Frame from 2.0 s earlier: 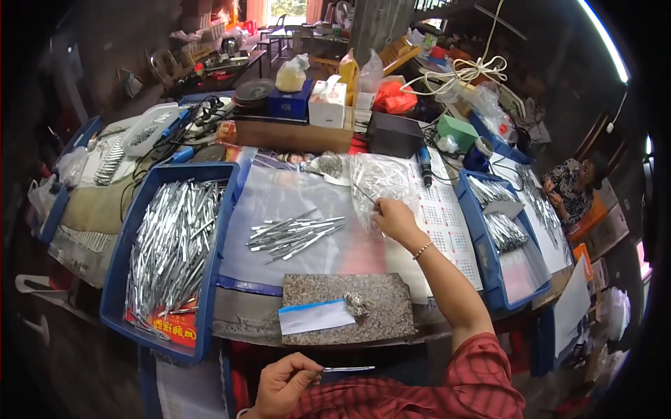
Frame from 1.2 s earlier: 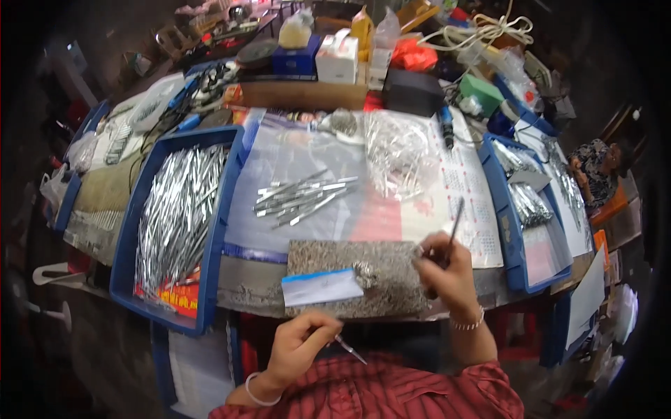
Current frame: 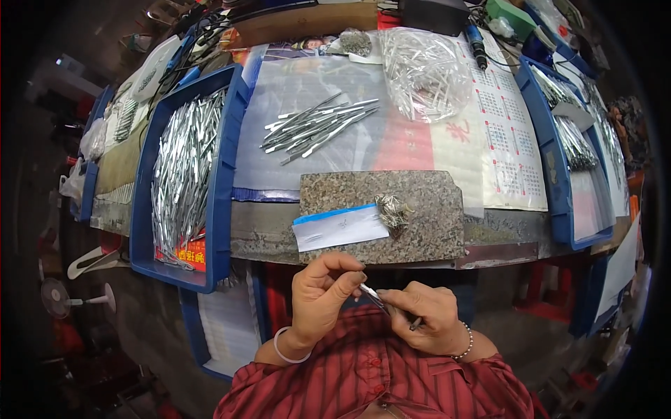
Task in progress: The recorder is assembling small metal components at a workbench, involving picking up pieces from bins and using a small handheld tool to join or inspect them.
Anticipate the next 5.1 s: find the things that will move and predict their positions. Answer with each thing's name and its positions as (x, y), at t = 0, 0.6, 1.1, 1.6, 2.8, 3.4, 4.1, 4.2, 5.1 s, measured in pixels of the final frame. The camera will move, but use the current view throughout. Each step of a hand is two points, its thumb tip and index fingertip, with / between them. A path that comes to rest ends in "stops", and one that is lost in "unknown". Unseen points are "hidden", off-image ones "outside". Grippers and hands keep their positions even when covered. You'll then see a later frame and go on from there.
black-handled screwdriver: (413, 322) (406, 321) (393, 334) (372, 290) (420, 259) (373, 255) (351, 263) (347, 260) (445, 251)
thin silver metal strip: (371, 299) (368, 295) (359, 298) (322, 281) (315, 251) (332, 247) hidden hidden (354, 238)
small clear plastic sleeve: (370, 292) (367, 289) (358, 297) (319, 282) (308, 257) hidden hidden hidden (339, 241)
left hand: (357, 276)/(355, 263) (354, 275)/(352, 261) (346, 292)/(355, 283) (301, 290)/(308, 288) (299, 271)/(299, 256) (315, 259)/(317, 244) (304, 258)/(299, 253) (311, 255)/(306, 251) (321, 248)/(318, 239)
right hand: (391, 310)/(383, 292) (388, 311)/(380, 292) (385, 314)/(371, 301) (360, 310)/(355, 276) (436, 275)/(401, 244) (335, 255)/(341, 241) (314, 269)/(321, 249) (317, 264)/(326, 247) (437, 241)/(414, 227)

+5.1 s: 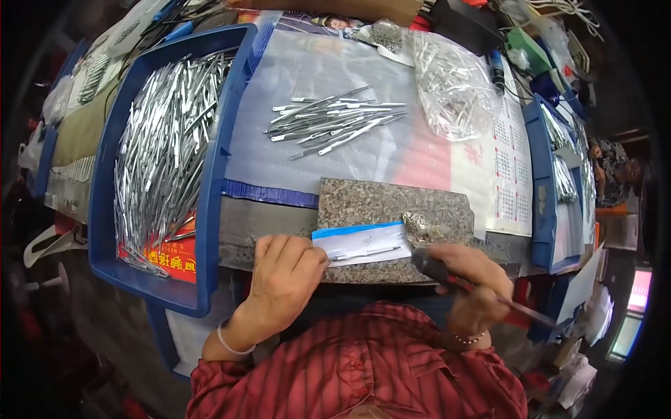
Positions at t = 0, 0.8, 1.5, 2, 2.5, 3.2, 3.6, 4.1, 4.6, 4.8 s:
black-handled screwdriver: (477, 290) (467, 275) (422, 287) (387, 292) (359, 309) (339, 321) (337, 321) (333, 326) (410, 305) (401, 305)
thin silver metal strip: (361, 257) (371, 288) (357, 305) (223, 298) hidden hidden hidden hidden hidden hidden
small clear plastic sleeve: (344, 259) (357, 291) (350, 306) (221, 302) hidden hidden hidden hidden hidden hidden
left hand: (321, 264)/(322, 257) (325, 299)/(325, 295) (328, 315)/(332, 304) (221, 312)/(221, 306) (221, 267)/(214, 264) (190, 260)/(185, 249) (198, 270)/(190, 257) (266, 333)/(264, 325) (339, 100)/(336, 92) (334, 91)/(327, 85)
right hand: (477, 284)/(441, 260) (451, 271)/(437, 254) (383, 303)/(380, 297) (362, 303)/(360, 299) (343, 320)/(343, 313) (334, 329)/(332, 320) (334, 328)/(332, 318) (335, 334)/(333, 323) (392, 319)/(390, 311) (392, 316)/(389, 308)

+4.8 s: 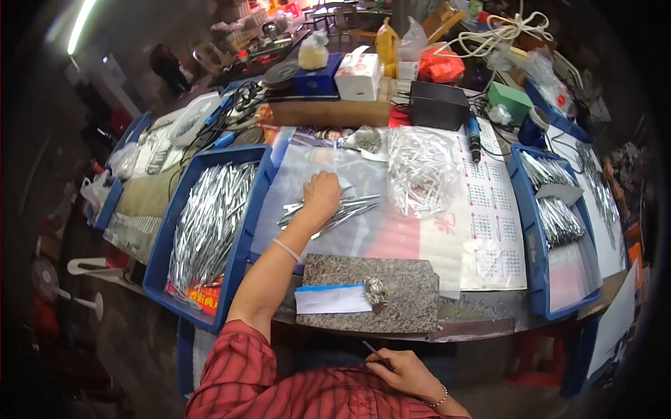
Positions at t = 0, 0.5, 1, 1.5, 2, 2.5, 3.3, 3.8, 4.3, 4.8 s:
black-handled screwdriver: (382, 358) (457, 339) (440, 330) (414, 191) (437, 189) (403, 357) (374, 382) (348, 393) (368, 358) (388, 319)
thin silver metal strip: (342, 189) (397, 339) (375, 348) (323, 348) (316, 342) (355, 348) (347, 345) (330, 365) hidden hidden
small clear plastic sleeve: hidden hidden hidden hidden hidden (369, 336) (350, 346) (330, 365) hidden hidden
left hand: (338, 191)/(333, 187) (388, 321)/(390, 313) (356, 371)/(362, 354) (309, 345)/(315, 343) (301, 334)/(308, 332) (340, 323)/(354, 321) (338, 333)/(348, 330) (323, 365)/(328, 369) (283, 328)/(293, 330) (277, 316)/(279, 327)
right hand: (371, 367)/(371, 361) (420, 346)/(431, 325) (395, 346)/(394, 341) (422, 200)/(418, 195) (450, 193)/(449, 192) (385, 355)/(379, 336) (362, 365)/(357, 351) (353, 374)/(344, 365) (337, 342)/(335, 330) (368, 323)/(361, 321)

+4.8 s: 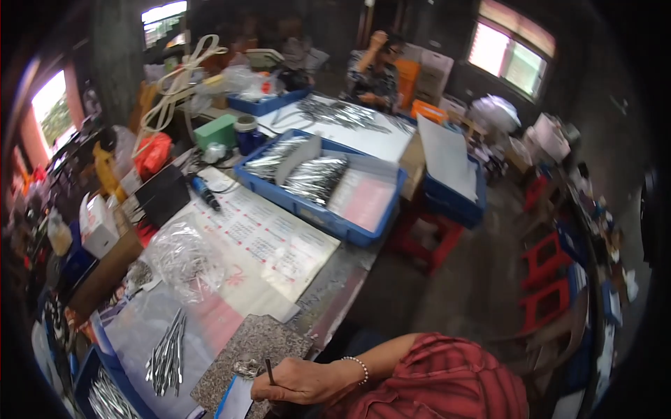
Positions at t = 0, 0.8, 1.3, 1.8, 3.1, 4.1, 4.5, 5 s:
black-handled screwdriver: (272, 378) (276, 386) (284, 379) (254, 406) (287, 373) (255, 406) (243, 414) outside
right hand: (262, 396)/(264, 397) (263, 397)/(264, 392) (274, 382)/(268, 388) (244, 411)/(241, 408) (271, 385)/(260, 388) outside/(244, 413) outside outside

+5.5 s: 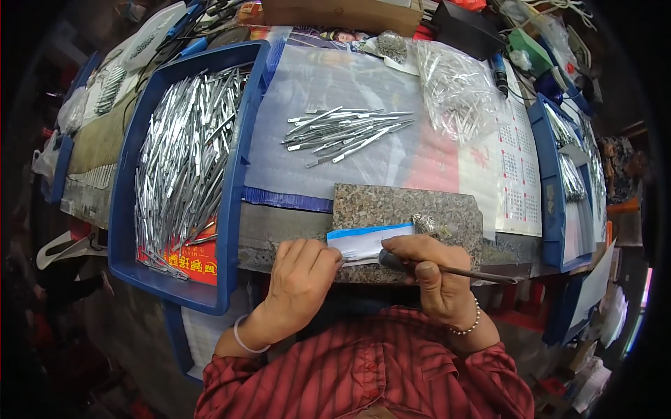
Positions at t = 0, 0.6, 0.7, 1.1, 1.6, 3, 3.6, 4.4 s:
black-handled screwdriver: (440, 268) (459, 281) (490, 295) (486, 291) (444, 282) (373, 323) (349, 326) (355, 335)
thin silver metal strip: (360, 262) (363, 260) (372, 257) (365, 269) (390, 302) hidden hidden hidden
small clear plastic sleeve: (352, 263) (352, 262) (354, 259) (352, 271) (380, 303) hidden hidden hidden
left hand: (333, 265)/(335, 259) (334, 265)/(336, 257) (334, 265)/(336, 259) (325, 280)/(327, 275) (355, 310)/(358, 307) (216, 295)/(216, 292) (215, 293)/(218, 296) outside
right hand: (412, 264)/(395, 250) (420, 271)/(412, 259) (443, 267)/(431, 259) (474, 280)/(450, 270) (412, 299)/(408, 292) (353, 332)/(351, 322) (343, 336)/(339, 325) (348, 345)/(343, 329)

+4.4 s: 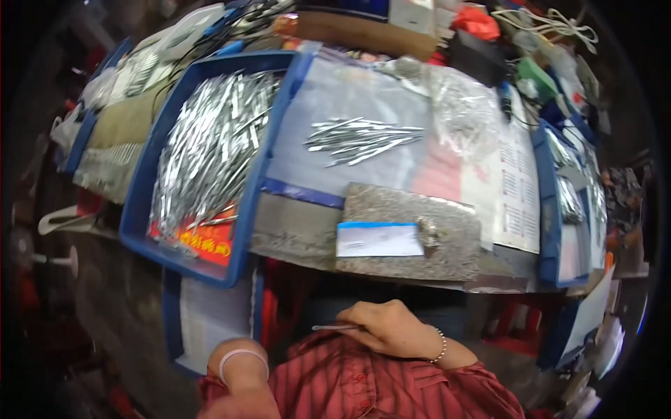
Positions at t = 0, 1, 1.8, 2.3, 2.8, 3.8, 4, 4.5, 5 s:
black-handled screwdriver: (352, 328) (383, 320) (376, 327) (378, 326) (383, 330) (517, 154) (458, 135) (424, 143) (511, 149)
thin silver metal strip: hidden hidden hidden hidden hidden (397, 296) (379, 300) (372, 297) (385, 298)
right hand: (345, 337)/(342, 322) (377, 328)/(375, 315) (369, 334)/(367, 323) (374, 336)/(372, 324) (380, 337)/(377, 325) (490, 163)/(490, 164) (454, 141)/(454, 138) (435, 152)/(436, 151) (500, 151)/(502, 149)

